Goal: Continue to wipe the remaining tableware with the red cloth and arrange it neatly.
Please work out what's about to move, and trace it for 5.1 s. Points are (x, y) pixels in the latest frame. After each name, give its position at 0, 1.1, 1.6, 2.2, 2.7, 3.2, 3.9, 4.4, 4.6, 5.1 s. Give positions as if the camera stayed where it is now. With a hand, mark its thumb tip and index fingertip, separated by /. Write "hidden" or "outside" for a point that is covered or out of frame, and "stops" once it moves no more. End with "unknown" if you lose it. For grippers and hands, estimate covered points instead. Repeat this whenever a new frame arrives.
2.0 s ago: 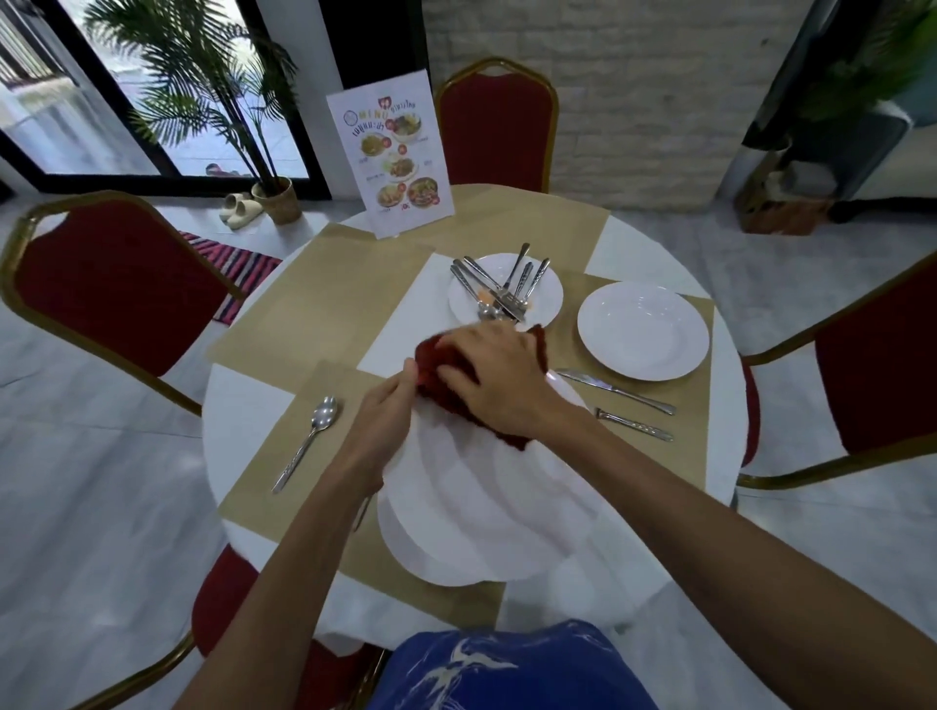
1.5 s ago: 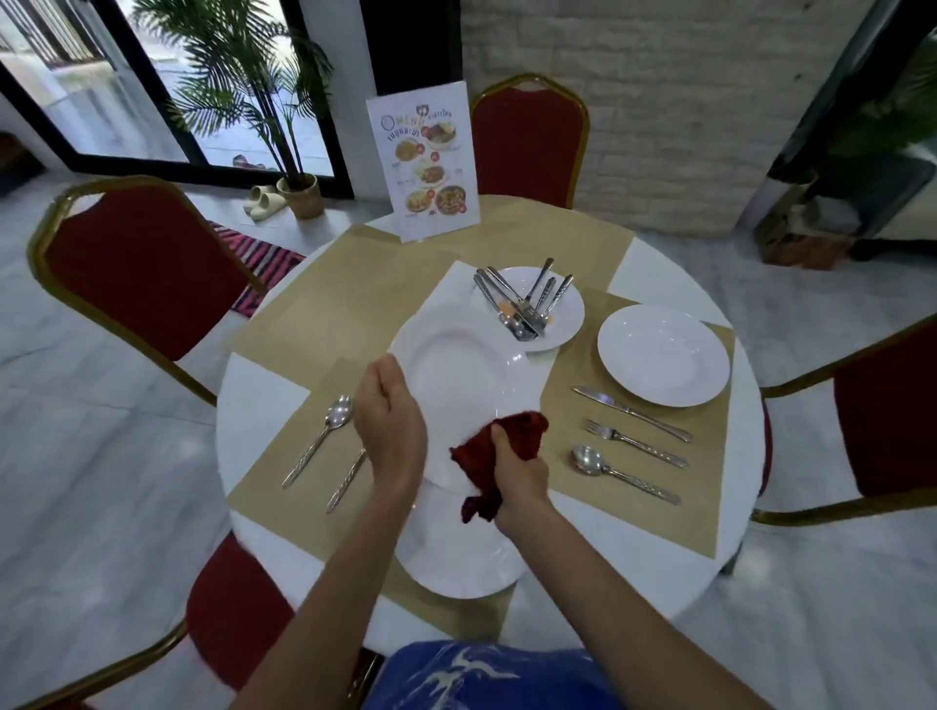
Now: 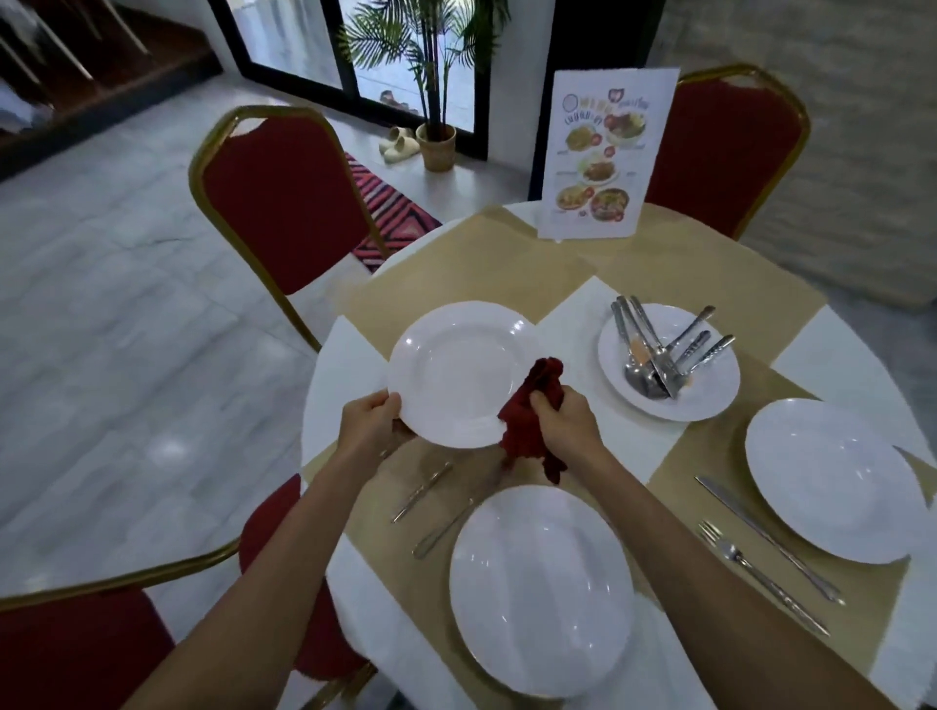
red cloth: (530, 417) (467, 331) (497, 340) (656, 423) (721, 481) (677, 459) (688, 573) (753, 513) (726, 519) (717, 623)
white plate: (468, 373) (416, 306) stops
silver spoon: (631, 351) (631, 351) (631, 351) (631, 351) (626, 356) (670, 437) (694, 485) (715, 529) (721, 542) (708, 541)
left hand: (399, 401)/(407, 401) (362, 322)/(366, 329) (412, 312)/(416, 306) (610, 341)/(630, 342) (619, 345)/(615, 342) (668, 447)/(664, 463) (654, 529)/(636, 525) (700, 523)/(681, 544) (696, 537)/(677, 568) (688, 438)/(685, 445)
right hand: (537, 393)/(535, 399) (471, 311)/(472, 321) (503, 317)/(506, 331) (685, 396)/(663, 399) (753, 454)/(716, 453) (702, 439)/(655, 441) (660, 572)/(660, 551) (756, 489)/(753, 485) (734, 495)/(732, 493) (709, 573)/(702, 591)

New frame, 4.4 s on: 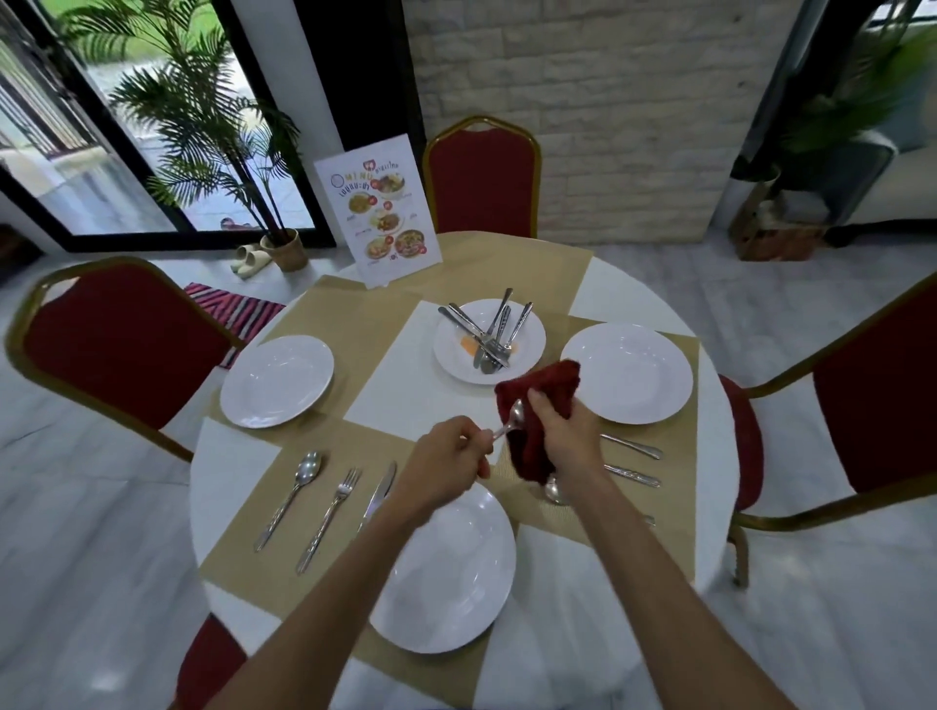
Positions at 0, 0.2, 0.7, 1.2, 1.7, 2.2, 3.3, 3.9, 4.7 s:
red cloth: (536, 413) (526, 428) (506, 493) (493, 484) (434, 447) (388, 309) (391, 304) (391, 304) (520, 384)
silver spoon: (498, 432) (518, 442) (476, 437) (472, 434) (396, 367) (355, 309) (353, 297) stops
left hand: (488, 433)/(484, 455) (497, 447)/(492, 475) (449, 375)/(450, 381) (474, 402)/(475, 411) (399, 376)/(398, 375) (338, 300)/(348, 301) (343, 292)/(332, 285) (374, 288)/(366, 280) (458, 324)/(464, 317)
right hand: (529, 394)/(530, 394) (523, 407)/(524, 407) (487, 460)/(489, 475) (478, 448)/(471, 453) (424, 419)/(421, 430) (372, 302)/(370, 303) (387, 290)/(390, 295) (392, 276)/(401, 283) (527, 358)/(523, 360)

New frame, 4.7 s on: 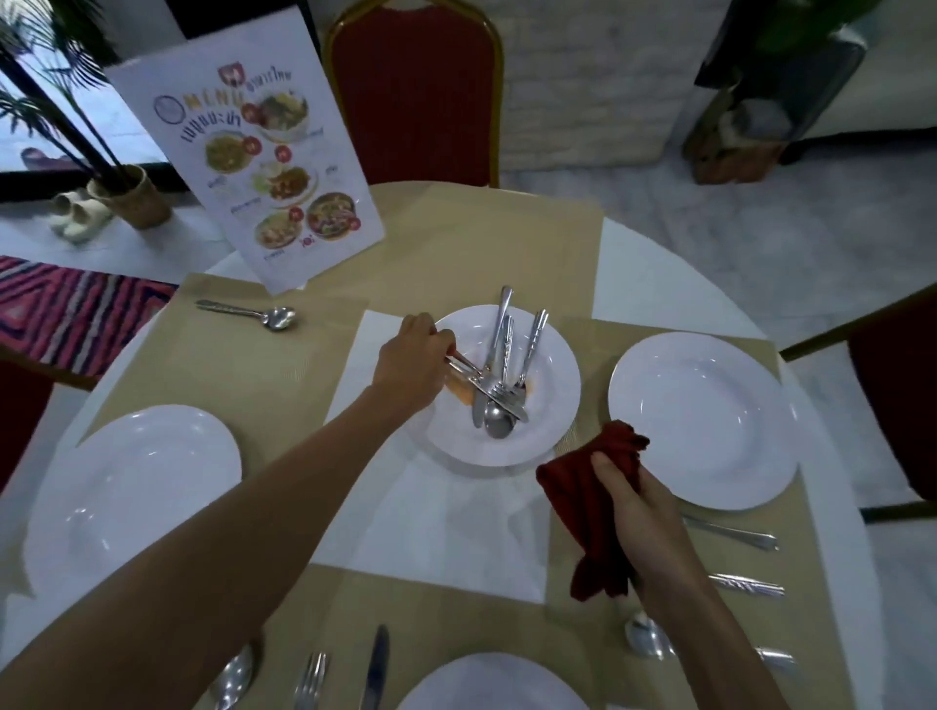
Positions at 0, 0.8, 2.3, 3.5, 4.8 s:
red cloth: (589, 501) (555, 484) (556, 517) (651, 615) outside
silver table knife: (477, 384) (477, 378) (484, 472) hidden outside
left hand: (440, 363)/(447, 348) (444, 355)/(443, 348) (472, 493)/(475, 509) outside (598, 694)/(639, 690)
right hand: (595, 455)/(581, 450) (560, 429)/(549, 432) (593, 469)/(548, 482) (664, 561)/(636, 558) (696, 709)/outside

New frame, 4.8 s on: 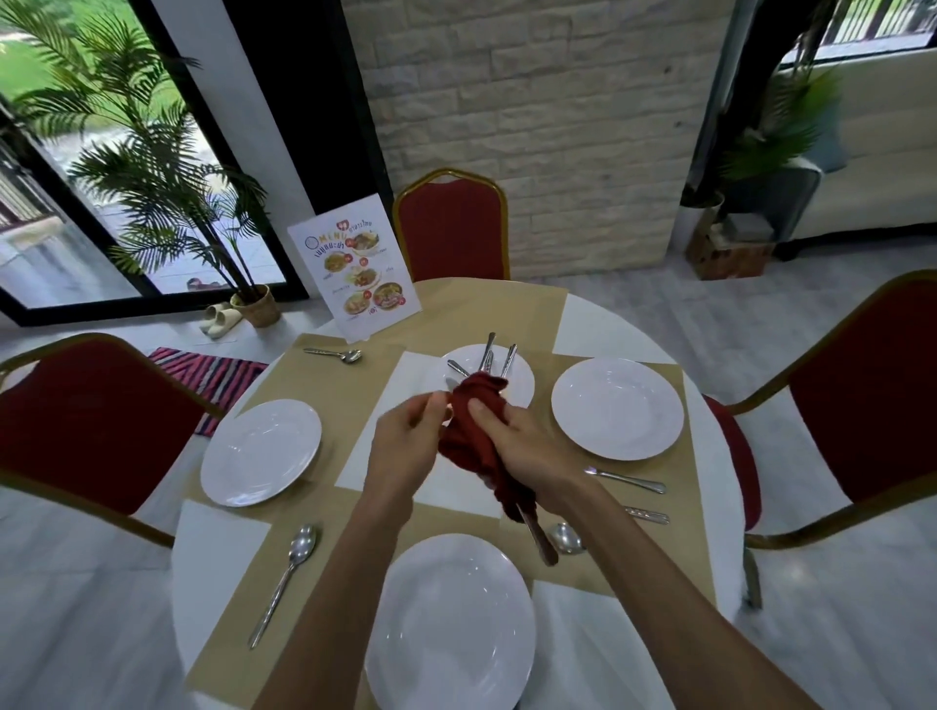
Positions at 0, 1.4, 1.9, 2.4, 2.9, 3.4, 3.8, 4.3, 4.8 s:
red cloth: (477, 433) (429, 398) (350, 396) (349, 399) (347, 408) (369, 393) (371, 390) (467, 389) (513, 429)
silver table knife: (509, 486) (372, 422) (308, 402) (319, 387) (308, 401) (307, 402) (299, 404) (308, 403) (308, 403)
silver fork: (461, 370) (461, 370) (461, 370) (461, 370) (461, 370) (461, 370) (461, 370) (461, 370) (473, 385)
left hand: (438, 391)/(455, 398) (350, 436)/(363, 444) (286, 394)/(293, 406) (313, 378)/(300, 381) (322, 393)/(295, 415) (324, 396)/(297, 411) (326, 390)/(302, 402) (425, 370)/(439, 364) (452, 385)/(452, 382)
right hand: (472, 401)/(462, 426) (401, 377)/(408, 392) (332, 379)/(337, 391) (337, 385)/(339, 389) (332, 397)/(340, 405) (360, 381)/(360, 390) (361, 371)/(362, 379) (468, 366)/(463, 372) (530, 393)/(517, 410)

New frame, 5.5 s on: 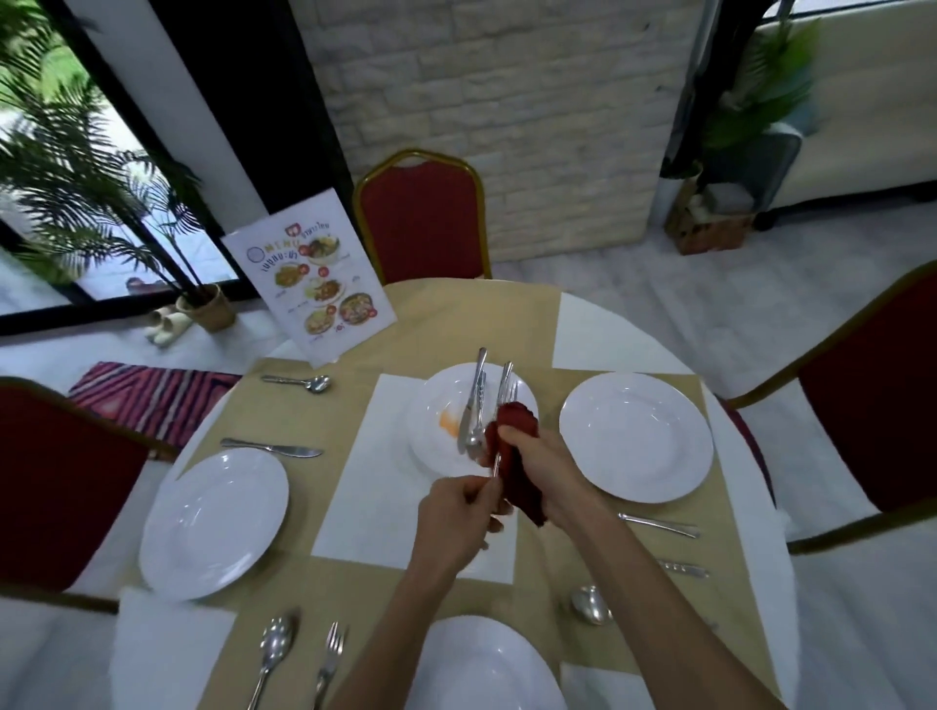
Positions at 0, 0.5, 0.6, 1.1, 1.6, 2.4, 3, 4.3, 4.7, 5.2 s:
red cloth: (515, 457) (487, 472) (491, 470) (503, 471) (501, 495) (559, 470) (472, 588) (416, 465) (325, 424) (316, 410)
silver fork: (499, 457) (491, 484) (491, 485) (492, 503) (492, 529) (482, 569) (462, 579) (312, 482) (263, 421) (278, 417)
left hand: (494, 476)/(510, 496) (488, 505)/(492, 534) (483, 508)/(491, 533) (483, 538)/(489, 564) (490, 551)/(498, 582) (460, 622)/(472, 659) (439, 524)/(449, 534) (294, 478)/(319, 484) (240, 417)/(245, 411) (287, 412)/(273, 415)
right hand: (503, 433)/(492, 439) (480, 440)/(478, 445) (487, 435)/(488, 439) (494, 445)/(485, 449) (485, 455)/(473, 465) (553, 442)/(551, 441) (450, 566)/(434, 537) (404, 422)/(400, 439) (306, 426)/(311, 419) (304, 409)/(314, 397)

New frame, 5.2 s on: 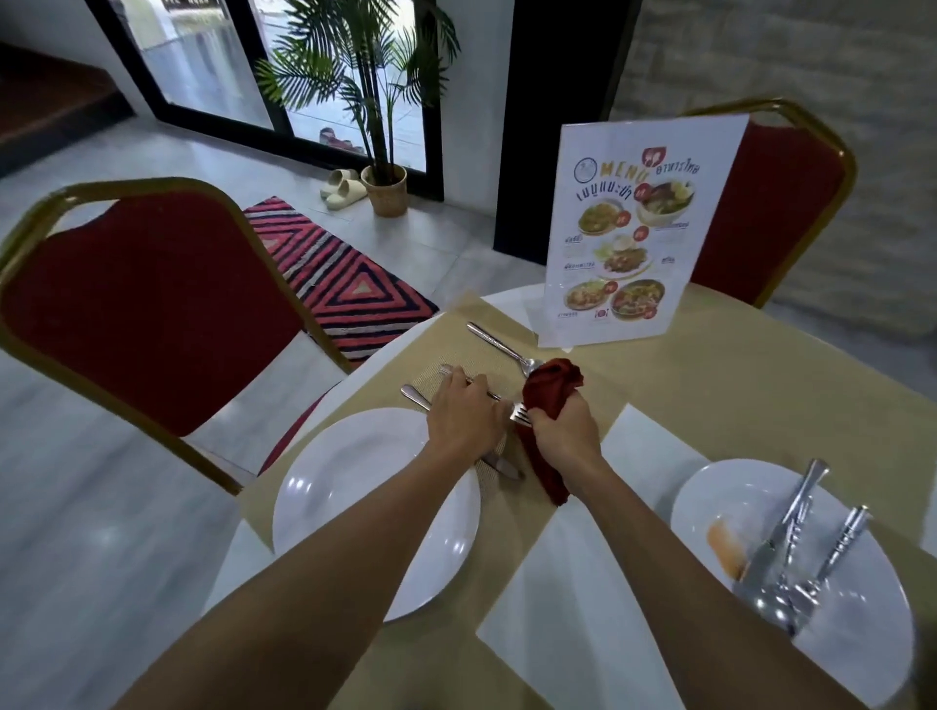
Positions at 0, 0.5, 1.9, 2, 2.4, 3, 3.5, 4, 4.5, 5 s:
red cloth: (546, 417) (587, 422) outside outside outside outside hidden hidden hidden outside
silver table knife: (808, 547) (808, 547) (808, 547) (806, 548) (912, 594) outside outside outside outside hidden
left hand: (507, 400)/(480, 387) (503, 395)/(475, 368) (831, 490)/(774, 476) (831, 503)/(782, 490) (886, 525)/(875, 544) outside outside outside outside unknown
right hand: (535, 411)/(547, 396) (576, 411)/(585, 400) outside outside outside outside outside unknown

